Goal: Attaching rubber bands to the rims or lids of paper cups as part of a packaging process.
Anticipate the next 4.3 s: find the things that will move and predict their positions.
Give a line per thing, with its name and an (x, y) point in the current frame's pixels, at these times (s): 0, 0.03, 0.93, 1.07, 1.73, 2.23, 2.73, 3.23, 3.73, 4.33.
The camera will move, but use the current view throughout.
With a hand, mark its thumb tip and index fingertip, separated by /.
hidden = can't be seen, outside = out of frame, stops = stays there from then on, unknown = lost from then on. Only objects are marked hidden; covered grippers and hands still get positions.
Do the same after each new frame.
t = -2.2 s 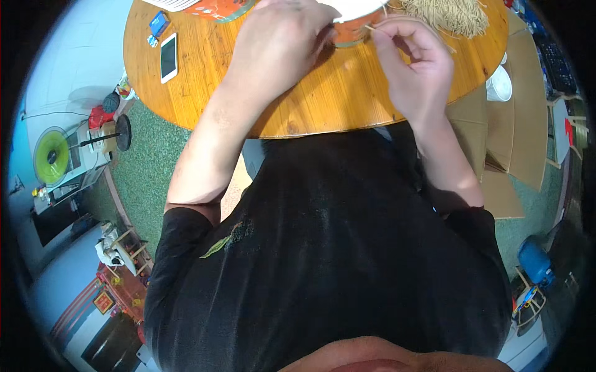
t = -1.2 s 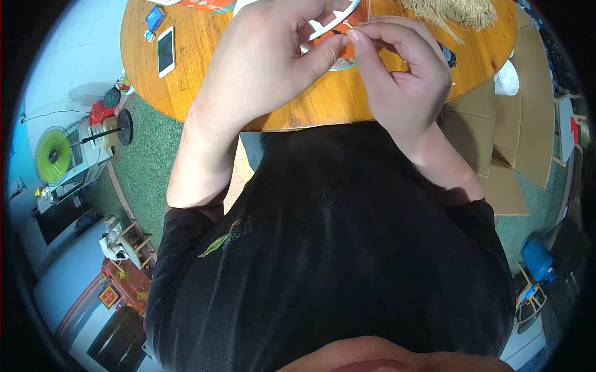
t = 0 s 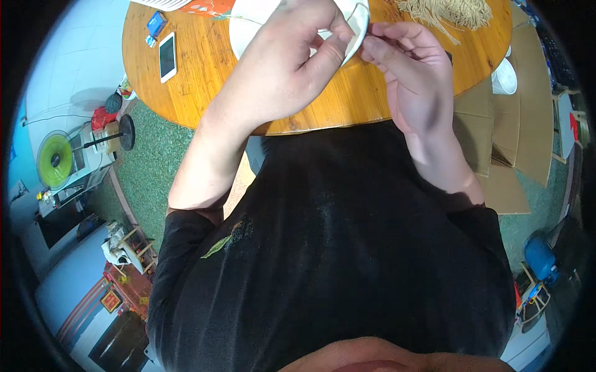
orange Halloween paper bucket: (305, 28) (306, 27) (313, 34) (312, 34) (331, 25) (336, 32) (345, 27) (331, 28) (322, 37) (326, 35)
tan twine string: (354, 15) (355, 15) (355, 35) (355, 34) (372, 31) (368, 38) (376, 46) (368, 41) (369, 33) (374, 37)
left hand: (351, 21)/(355, 28) (352, 32)/(355, 37) (345, 28)/(345, 33) (344, 29)/(345, 31) (368, 27)/(362, 35) (364, 38)/(368, 34) (372, 55)/(380, 48) (363, 42)/(355, 32) (354, 30)/(365, 39) (364, 32)/(365, 38)
right hand: (382, 44)/(385, 28) (383, 44)/(386, 30) (366, 48)/(371, 24) (367, 50)/(369, 30) (384, 45)/(382, 31) (370, 53)/(363, 43) (390, 41)/(375, 31) (374, 53)/(368, 37) (385, 49)/(391, 40) (390, 46)/(378, 38)

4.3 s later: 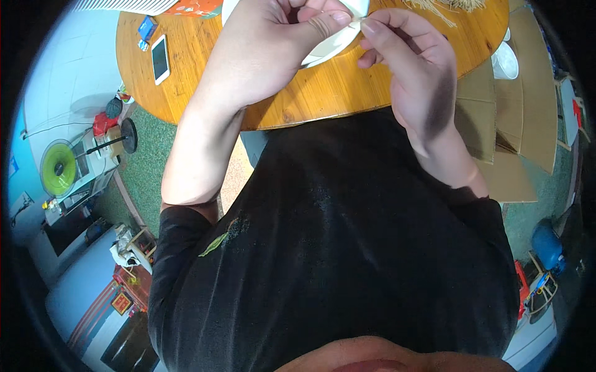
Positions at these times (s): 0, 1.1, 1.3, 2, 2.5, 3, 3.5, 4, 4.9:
orange Halloween paper bucket: (307, 23) (317, 18) (315, 19) (332, 14) (313, 28) (307, 32) (307, 34) (303, 40) (304, 43)
tan twine string: (358, 20) (367, 28) (369, 37) (354, 23) (364, 28) (403, 17) (406, 27) (394, 34) (385, 40)
left hand: (346, 17)/(348, 22) (340, 15)/(331, 19) (343, 21)/(333, 23) (328, 12)/outside (383, 13)/(396, 5) (371, 32)/outside (372, 50)/(383, 17) (363, 53)/(370, 19) (370, 37)/(376, 10)
right hand: (376, 30)/(363, 22) (383, 54)/(380, 33) (381, 50)/(377, 39) (374, 24)/(371, 17) (366, 33)/(364, 37) (402, 41)/(382, 32) (416, 48)/(397, 35) (394, 57)/(387, 46) (385, 45)/(391, 44)

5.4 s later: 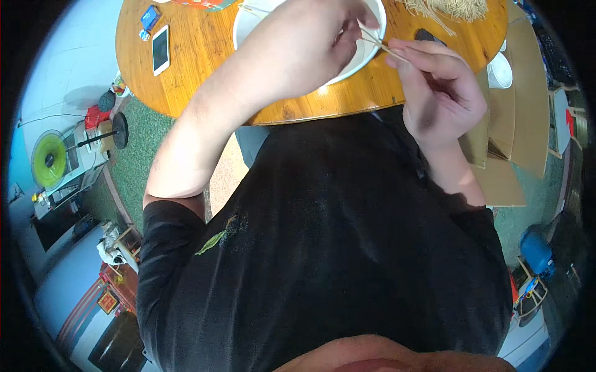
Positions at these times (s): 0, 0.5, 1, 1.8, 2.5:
orange Halloween paper bucket: (312, 33) (309, 34) (355, 9) hidden hidden
tan twine string: (382, 45) (387, 61) (264, 47) hidden hidden
left hand: (353, 44)/(368, 18) (344, 111)/(318, 91) (298, 37)/(239, 70) (285, 75)/(269, 49) (226, 133)/(218, 84)
right hand: (396, 58)/(406, 52) (389, 52)/(399, 52) (410, 59)/(409, 6) unknown

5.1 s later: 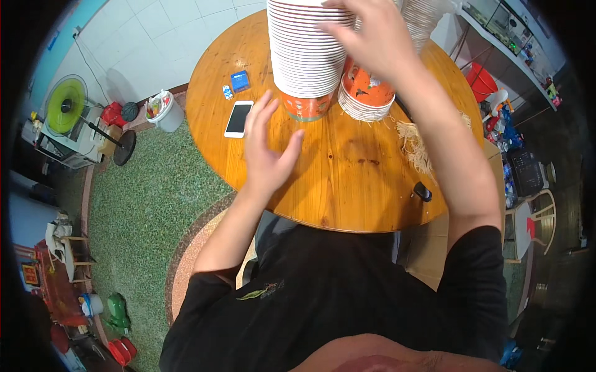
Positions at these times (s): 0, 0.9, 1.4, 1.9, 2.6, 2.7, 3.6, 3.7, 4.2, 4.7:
orange Halloween paper bucket: hidden (299, 14) (327, 91) (345, 156) stops
tan twine string: hidden hidden hidden hidden (404, 145) (404, 149) (394, 182) (393, 187) (392, 193) (411, 160)
left hand: (296, 129)/(274, 98) (332, 43)/outside (289, 64)/(253, 36) (337, 198)/(340, 185) (336, 200)/(340, 184) (339, 205)/(341, 190) (392, 188)/(401, 168) (387, 195)/(395, 175) (385, 190)/(378, 186) (407, 157)/(382, 132)
right hand: (330, 30)/(336, 12) outside/(310, 1) (458, 52)/(458, 49) (380, 176)/(384, 164) (407, 149)/(409, 147) (407, 151)/(410, 150) (400, 184)/(400, 184) (398, 189)/(398, 187) (386, 196)/(390, 188) (413, 164)/(411, 161)

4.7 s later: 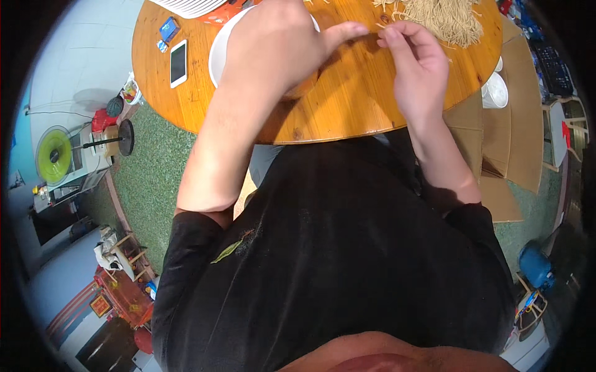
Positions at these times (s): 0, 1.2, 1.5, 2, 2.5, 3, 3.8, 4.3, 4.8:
orange Halloween paper bucket: (265, 51) (263, 54) (264, 54) (260, 61) (260, 68) (252, 74) (247, 89) (243, 95) (244, 95)
tan twine string: (383, 27) (310, 48) (310, 51) (306, 56) (309, 67) (312, 77) (304, 75) (299, 68) (295, 69)
left hand: (362, 21)/outside (287, 79)/(297, 33) (292, 73)/(300, 37) (296, 60)/(295, 57) (281, 59)/(282, 61) (300, 75)/(300, 72) (292, 80)/(297, 66) (301, 78)/(299, 46) (301, 67)/(296, 42)
right hand: (388, 32)/(384, 29) (316, 50)/(314, 49) (316, 52)/(312, 51) (315, 56)/(313, 54) (318, 72)/(318, 71) (312, 85)/(313, 82) (318, 65)/(324, 60) (324, 59)/(332, 50) (304, 80)/(309, 67)

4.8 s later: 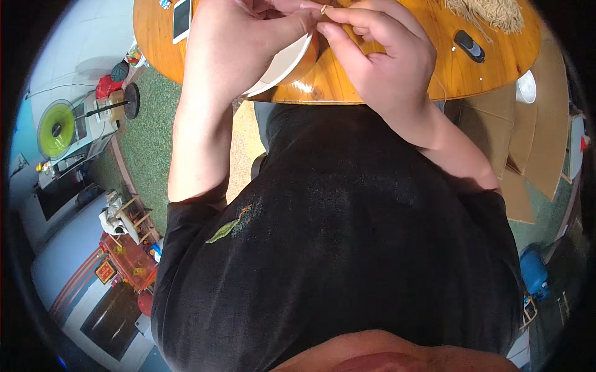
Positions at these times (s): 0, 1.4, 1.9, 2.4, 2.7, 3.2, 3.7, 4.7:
orange Halloween paper bucket: (256, 39) (257, 50) (257, 57) (254, 57) (256, 56) (259, 58) (259, 48) (278, 64)
tan twine string: (325, 10) (317, 30) (321, 36) (321, 37) (316, 35) (309, 34) (327, 32) (342, 68)
left hand: (333, 7)/outside (309, 44)/(303, 23) (314, 37)/(308, 26) (326, 44)/(313, 36) (303, 33)/(298, 29) (300, 25)/(308, 30) (287, 63)/(290, 60) (307, 68)/(309, 70)
right hand: (335, 25)/(344, 9) (332, 21)/(318, 29) (338, 28)/(318, 36) (337, 32)/(317, 38) (323, 49)/(322, 32) (335, 39)/(343, 40) (354, 18)/(356, 16) (395, 72)/(415, 41)

